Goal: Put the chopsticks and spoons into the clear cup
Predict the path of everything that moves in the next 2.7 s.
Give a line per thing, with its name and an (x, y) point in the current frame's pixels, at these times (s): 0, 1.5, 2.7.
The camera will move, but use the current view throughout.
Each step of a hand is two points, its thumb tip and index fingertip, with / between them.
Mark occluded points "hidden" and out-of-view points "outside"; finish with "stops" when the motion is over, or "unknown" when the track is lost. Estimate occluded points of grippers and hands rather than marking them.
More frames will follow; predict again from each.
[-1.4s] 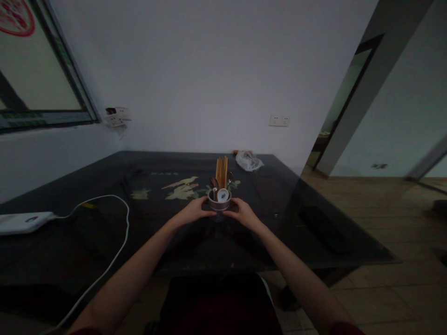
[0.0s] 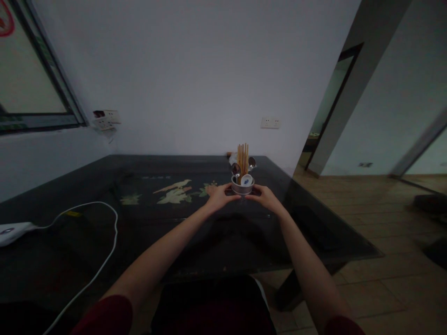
clear cup with chopsticks and spoons: (242, 187) (256, 196) (256, 199)
left hand: (241, 198)/(239, 187) (255, 205)/(252, 195) (231, 202)/(233, 198)
right hand: (245, 198)/(245, 190) (259, 206)/(258, 197) (260, 218)/(258, 215)

